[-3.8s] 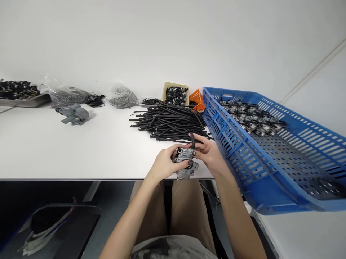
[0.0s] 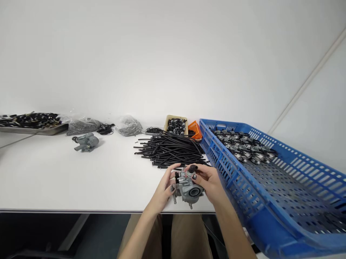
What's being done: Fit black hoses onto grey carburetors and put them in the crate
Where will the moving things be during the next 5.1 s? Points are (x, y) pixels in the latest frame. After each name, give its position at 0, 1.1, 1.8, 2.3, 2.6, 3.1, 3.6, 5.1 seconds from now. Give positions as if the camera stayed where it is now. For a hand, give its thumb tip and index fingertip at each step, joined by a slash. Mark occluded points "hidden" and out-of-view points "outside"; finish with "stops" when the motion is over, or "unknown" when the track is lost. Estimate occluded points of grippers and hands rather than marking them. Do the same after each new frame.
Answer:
grey carburetor: (188, 189) (162, 172) (165, 172) (166, 171) (165, 171) (165, 171) (166, 170) (173, 184)
long black hose: hidden (215, 122) (213, 168) (213, 165) (214, 172) (215, 199) (214, 203) (170, 169)
metal cap with short black elbow: (192, 170) (153, 157) (155, 154) (157, 155) (157, 154) (157, 154) (161, 154) (173, 160)
right hand: (187, 176)/(183, 172) (214, 127)/(214, 117) (183, 172)/(181, 174) (184, 173)/(182, 176) (180, 175)/(179, 177) (177, 178)/(180, 181) (178, 178)/(181, 182) (180, 177)/(170, 165)

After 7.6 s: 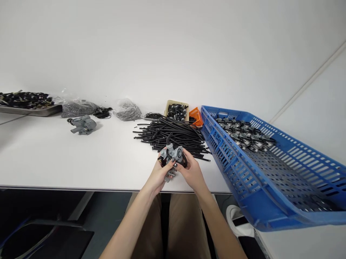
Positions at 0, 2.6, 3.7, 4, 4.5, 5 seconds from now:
grey carburetor: (172, 160) (248, 154) stops
grey carburetor: (83, 125) (83, 125) (78, 124) (81, 126) (153, 164) (195, 157)
metal cap with short black elbow: hidden hidden (178, 112) (189, 117) (195, 158) (211, 157)
left hand: (175, 158)/(171, 152) (180, 164)/(184, 164) (80, 127)/(72, 123) (87, 132)/(82, 130) (154, 160)/(150, 162) (194, 162)/(196, 150)

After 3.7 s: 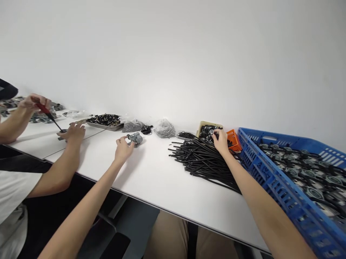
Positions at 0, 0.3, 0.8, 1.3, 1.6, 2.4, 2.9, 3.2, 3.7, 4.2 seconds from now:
grey carburetor: (135, 140) (135, 140) (187, 186) (234, 190) (233, 194) (230, 194) (226, 193) stops
metal cap with short black elbow: (213, 134) (227, 142) (235, 192) (257, 195) (259, 197) (258, 197) (254, 200) (253, 200) (252, 201) (250, 197)
left hand: (135, 141)/(131, 138) (138, 145)/(134, 143) (190, 183)/(184, 183) (233, 195)/(236, 180) (231, 201)/(231, 188) (228, 197)/(236, 181) (232, 199)/(235, 189) stops
right hand: (213, 134)/(212, 132) (228, 143)/(228, 143) (233, 193)/(235, 192) (249, 192)/(253, 189) (255, 193)/(256, 191) (252, 192)/(247, 191) (246, 195)/(243, 195) (246, 195)/(243, 195) (243, 195)/(243, 197) (240, 197)/(239, 191)

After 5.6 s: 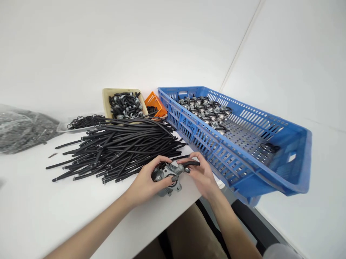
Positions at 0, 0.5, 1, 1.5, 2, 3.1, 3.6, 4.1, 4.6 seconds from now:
grey carburetor: (167, 178) (167, 179) (168, 179) (167, 180) (168, 180) (168, 175) (152, 178) (95, 160) (81, 149)
metal cap with short black elbow: (190, 164) (188, 164) (190, 166) (188, 165) (188, 164) hidden (151, 145) (76, 131) (38, 122)
left hand: (174, 177)/(171, 164) (174, 179)/(172, 166) (174, 178)/(173, 166) (173, 180)/(173, 166) (174, 180)/(173, 167) (178, 188)/(172, 166) (142, 172)/(161, 158) (84, 153)/(103, 144) (45, 137)/(85, 138)
right hand: (187, 168)/(189, 159) (183, 169)/(184, 150) (185, 170)/(186, 147) (184, 171)/(185, 148) (181, 171)/(184, 150) unknown

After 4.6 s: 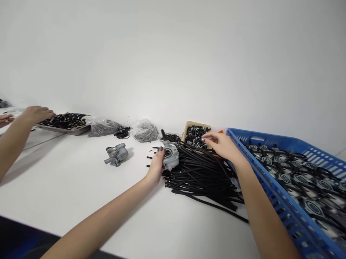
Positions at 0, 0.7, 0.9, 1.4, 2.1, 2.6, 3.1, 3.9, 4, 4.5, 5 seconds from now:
grey carburetor: (170, 156) (158, 148) (159, 149) (161, 151) (159, 148) (160, 148) (158, 150) (165, 153) (164, 153) stops
long black hose: hidden (222, 132) (233, 125) (199, 153) (211, 144) (207, 161) (202, 178) (186, 139) (188, 136) (180, 136) (175, 141)
metal cap with short black elbow: (163, 135) (151, 130) (153, 132) (155, 132) (152, 129) (153, 129) (151, 131) (161, 132) stops
left hand: (164, 145)/(172, 150) (149, 140)/(159, 142) (151, 140)/(160, 142) (153, 142)/(163, 143) (154, 139)/(155, 138) (155, 140)/(156, 141) (155, 143)/(152, 141) (159, 142)/(165, 142) (159, 142)/(165, 140) (157, 142)/(166, 141) (156, 140)/(168, 142)
right hand: (203, 140)/(200, 139) (224, 123)/(227, 118) (240, 114)/(247, 107) (197, 151)/(200, 151) (187, 144)/(190, 142) (173, 153)/(175, 162) (167, 155)/(169, 162) (166, 155)/(180, 149) (166, 154)/(182, 147) (166, 155)/(178, 149) (168, 153)/(175, 149)

